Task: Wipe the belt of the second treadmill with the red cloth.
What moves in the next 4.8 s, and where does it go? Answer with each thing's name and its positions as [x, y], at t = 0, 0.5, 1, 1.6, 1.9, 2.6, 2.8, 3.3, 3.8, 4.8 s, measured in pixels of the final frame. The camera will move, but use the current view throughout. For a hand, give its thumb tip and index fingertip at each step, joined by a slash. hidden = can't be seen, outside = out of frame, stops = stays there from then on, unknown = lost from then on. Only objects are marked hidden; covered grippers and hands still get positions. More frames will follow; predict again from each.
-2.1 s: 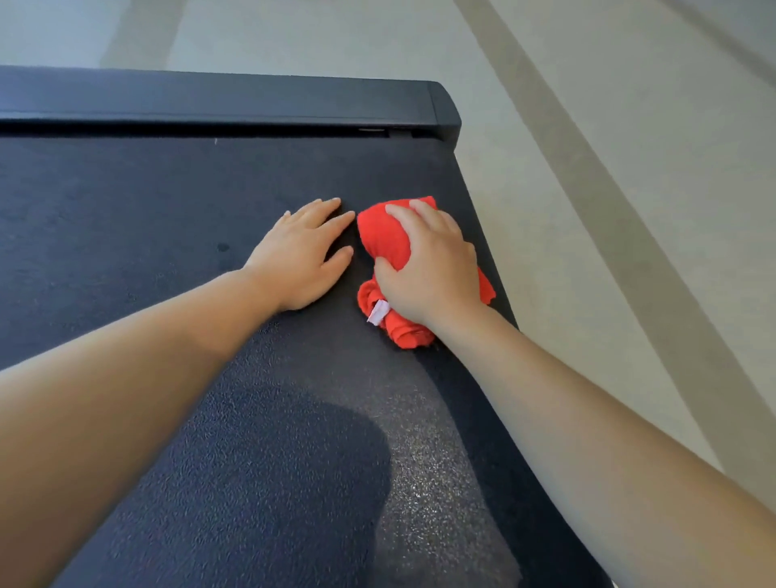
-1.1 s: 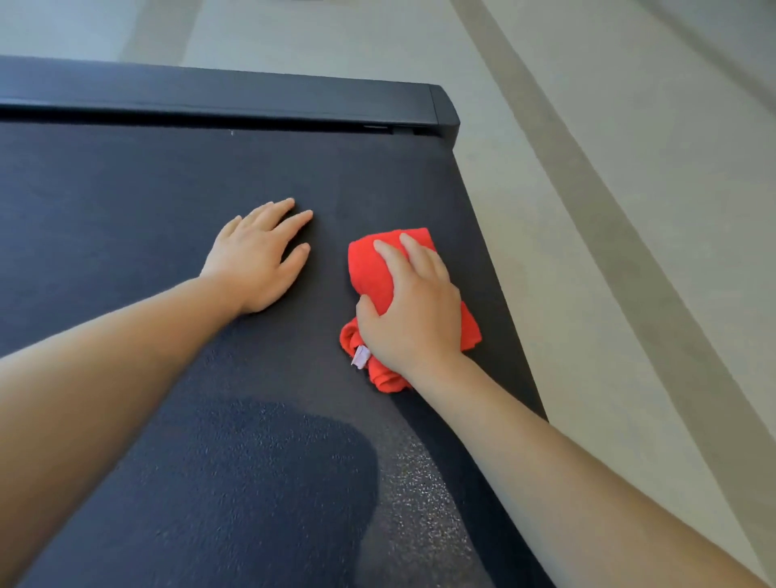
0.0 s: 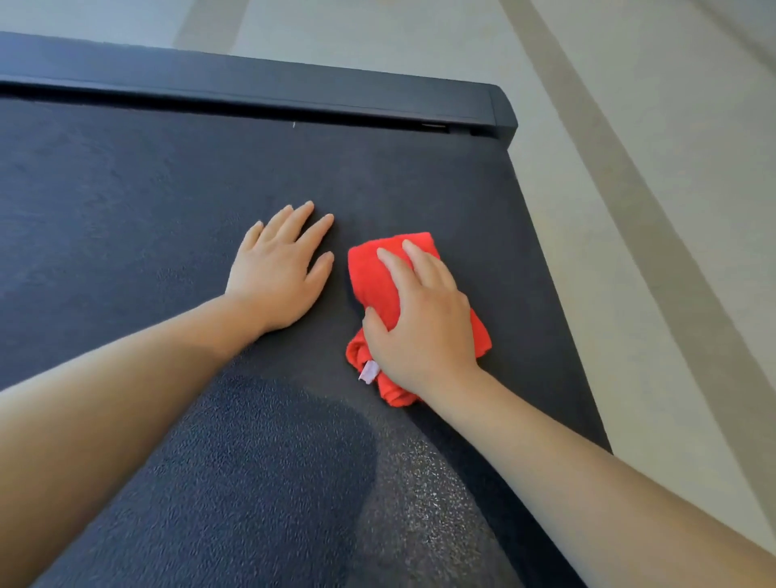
red cloth: [404, 315] [393, 226] [421, 425] [405, 350] [421, 396] [439, 545] [440, 485] [532, 496] [538, 361] [368, 467]
left hand: [326, 252]/[326, 213] [318, 272]/[322, 231] [323, 321]/[322, 269] [324, 323]/[324, 274] [324, 323]/[323, 273] [327, 515]/[317, 415] [347, 514]/[342, 417] [458, 455]/[455, 379] [467, 450]/[458, 372] [248, 457]/[246, 382]
right hand: [369, 306]/[380, 249] [363, 212]/[378, 168] [385, 419]/[400, 347] [378, 339]/[394, 277] [384, 381]/[395, 315] [404, 557]/[395, 461] [401, 481]/[403, 403] [495, 475]/[506, 401] [513, 348]/[533, 291] [324, 463]/[337, 379]

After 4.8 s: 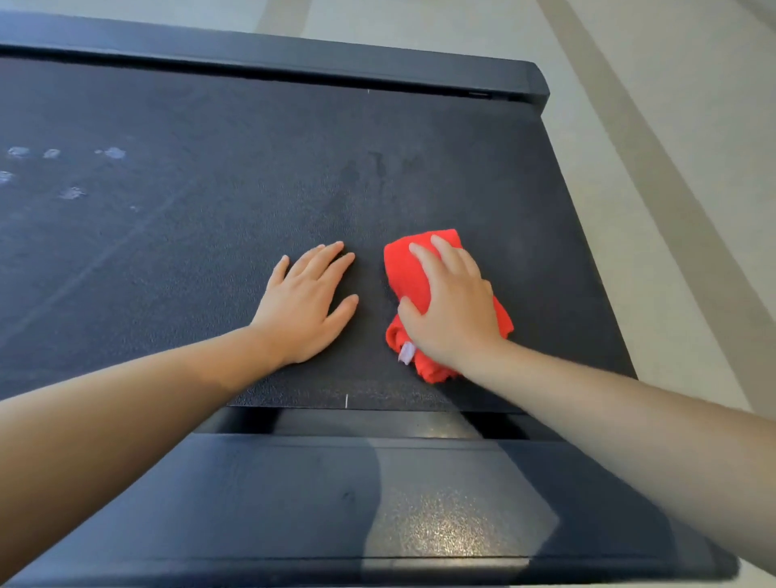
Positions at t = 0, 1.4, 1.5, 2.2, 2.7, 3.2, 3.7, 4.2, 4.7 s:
red cloth: [435, 303] [409, 159] [408, 142] [411, 180] [354, 268] [364, 195] [376, 144] [373, 177] [364, 115]
left hand: [353, 293]/[349, 250] [352, 146]/[346, 118] [353, 148]/[348, 120] [352, 146]/[347, 123] [289, 209]/[313, 194] [294, 187]/[318, 173] [295, 185]/[320, 169] [288, 173]/[299, 151] [290, 175]/[301, 152]
right hand: [406, 296]/[414, 245] [388, 140]/[402, 111] [386, 123]/[401, 94] [391, 168]/[401, 132] [328, 262]/[349, 219] [341, 182]/[359, 151] [354, 129]/[372, 101] [350, 165]/[364, 131] [340, 102]/[355, 76]

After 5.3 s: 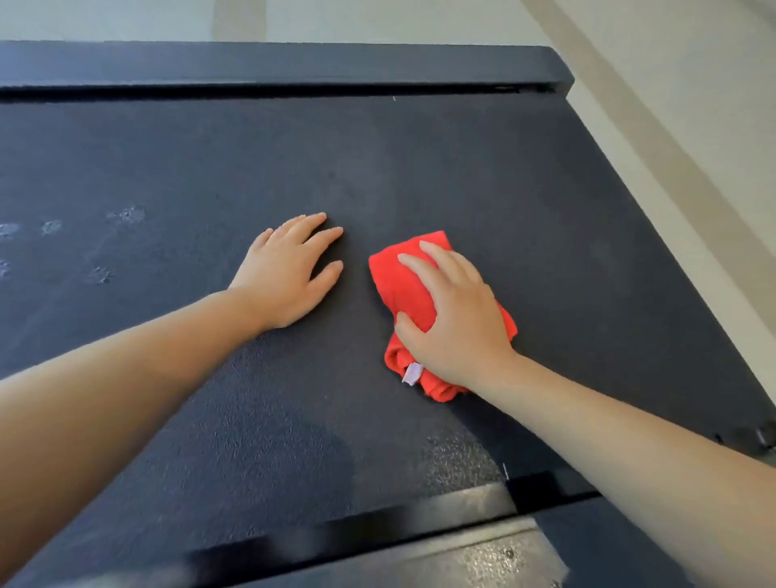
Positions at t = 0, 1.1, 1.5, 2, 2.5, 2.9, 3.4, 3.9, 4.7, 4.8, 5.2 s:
red cloth: [429, 313] [400, 370] [410, 415] [390, 383] [371, 298] [349, 172] [345, 136] [321, 255] [294, 164] [294, 144] [293, 138]
left hand: [338, 262]/[338, 225] [293, 462]/[311, 401] [296, 463]/[311, 400] [282, 472]/[300, 403] [255, 316]/[256, 268] [283, 189]/[278, 156] [277, 182]/[280, 153] [254, 220]/[260, 186] [228, 184]/[227, 146] stops
right hand: [402, 312]/[402, 255] [370, 377]/[356, 316] [383, 428]/[366, 358] [361, 393]/[350, 329] [337, 294]/[336, 239] [316, 160]/[326, 122] [315, 129]/[321, 93] [289, 243]/[302, 194] [259, 146]/[275, 111] [259, 128]/[272, 94] [257, 129]/[269, 91]

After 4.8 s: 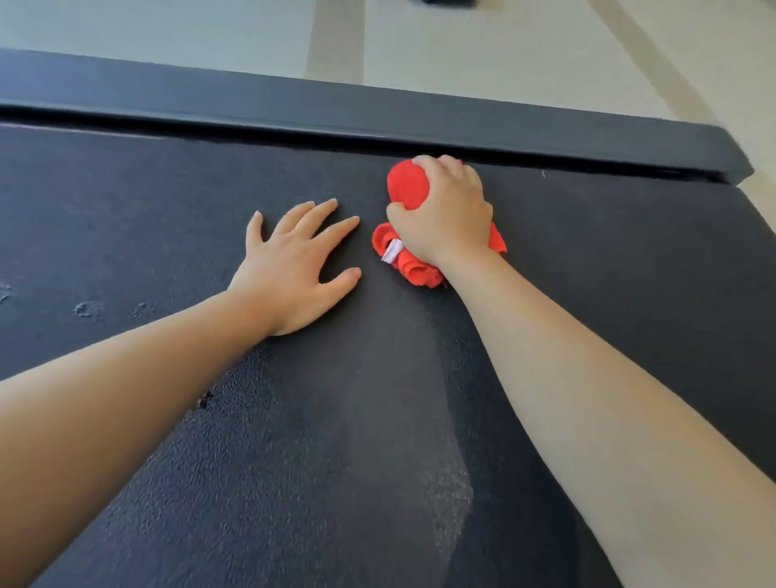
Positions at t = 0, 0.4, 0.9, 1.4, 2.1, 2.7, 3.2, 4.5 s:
red cloth: [429, 222] [430, 216] outside [351, 547] [363, 281] [366, 205] [274, 431] [302, 191]
left hand: [356, 269]/[355, 217] [355, 264]/[353, 215] [252, 531]/[267, 423] outside/[206, 464] [269, 275]/[269, 223] [281, 244]/[283, 195] [162, 362]/[178, 305] [210, 235]/[207, 188]
right hand: [395, 201]/[413, 160] [395, 204]/[412, 157] outside/[356, 529] [296, 547]/[320, 440] [321, 258]/[350, 205] [329, 185]/[351, 144] [223, 436]/[246, 346] [262, 171]/[286, 128]

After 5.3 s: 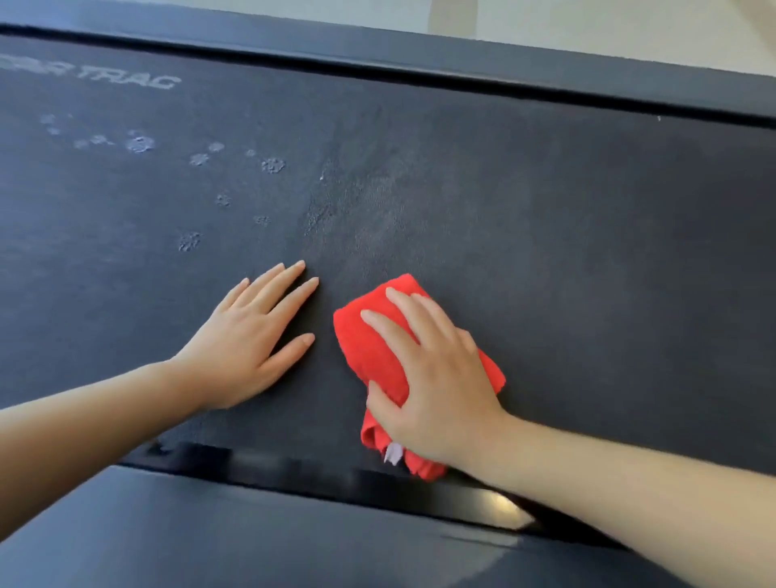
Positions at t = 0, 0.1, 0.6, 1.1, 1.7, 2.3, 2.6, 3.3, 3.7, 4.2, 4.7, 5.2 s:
red cloth: [405, 370] [394, 347] [355, 338] [373, 207] [404, 107] [345, 216] [312, 248] [354, 108] [351, 109] [280, 228] [196, 361] [204, 311]
left hand: [311, 336]/[315, 279] [306, 339]/[312, 282] [258, 292]/[289, 244] [310, 148]/[318, 123] [312, 148]/[320, 122] [300, 161]/[307, 134] [251, 194]/[266, 162] [268, 123]/[276, 102] [269, 125]/[277, 102] [214, 199]/[229, 170] [88, 336]/[137, 289] [90, 335]/[136, 287]
right hand: [371, 388]/[366, 317] [361, 350]/[360, 287] [323, 330]/[343, 267] [346, 189]/[371, 150] [378, 84]/[403, 59] [314, 199]/[343, 157] [280, 228]/[309, 185] [328, 86]/[353, 60] [324, 89]/[350, 61] [248, 215]/[274, 172] [160, 353]/[187, 288] [167, 303]/[195, 247]

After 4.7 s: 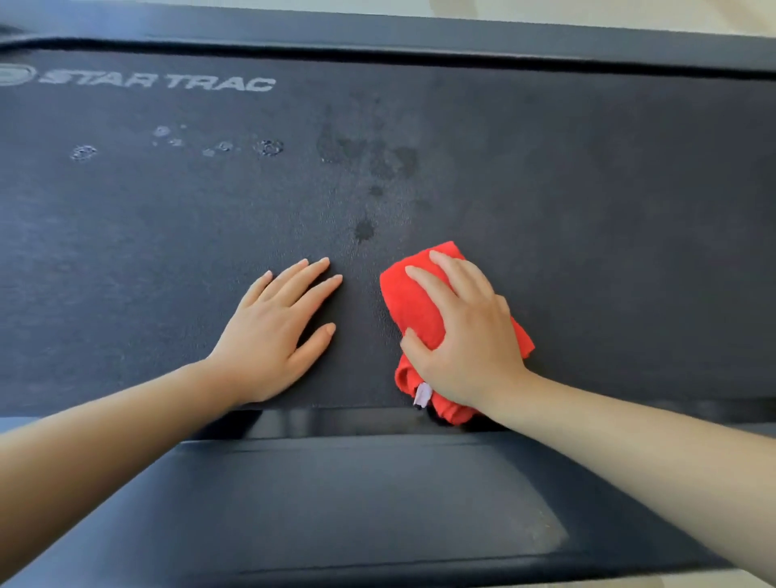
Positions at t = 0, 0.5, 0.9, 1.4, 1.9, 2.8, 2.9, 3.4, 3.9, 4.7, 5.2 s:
red cloth: [443, 330] [423, 287] [406, 214] [402, 109] [403, 156] [381, 102] [379, 97] [383, 150] [298, 328] [274, 306] [302, 174]
left hand: [330, 325]/[336, 280] [333, 324]/[338, 277] [329, 209]/[331, 175] [334, 140]/[334, 115] [333, 140]/[335, 114] [332, 141]/[334, 115] [332, 139]/[334, 115] [321, 136]/[332, 112] [222, 281]/[254, 238] [176, 285]/[207, 229] [246, 137]/[248, 105]
right hand: [409, 328]/[411, 268] [390, 284]/[397, 230] [374, 202]/[389, 158] [374, 90]/[391, 60] [374, 150]/[385, 109] [357, 84]/[372, 53] [355, 79]/[369, 48] [357, 138]/[370, 101] [270, 328]/[291, 270] [238, 298]/[263, 244] [272, 154]/[293, 116]

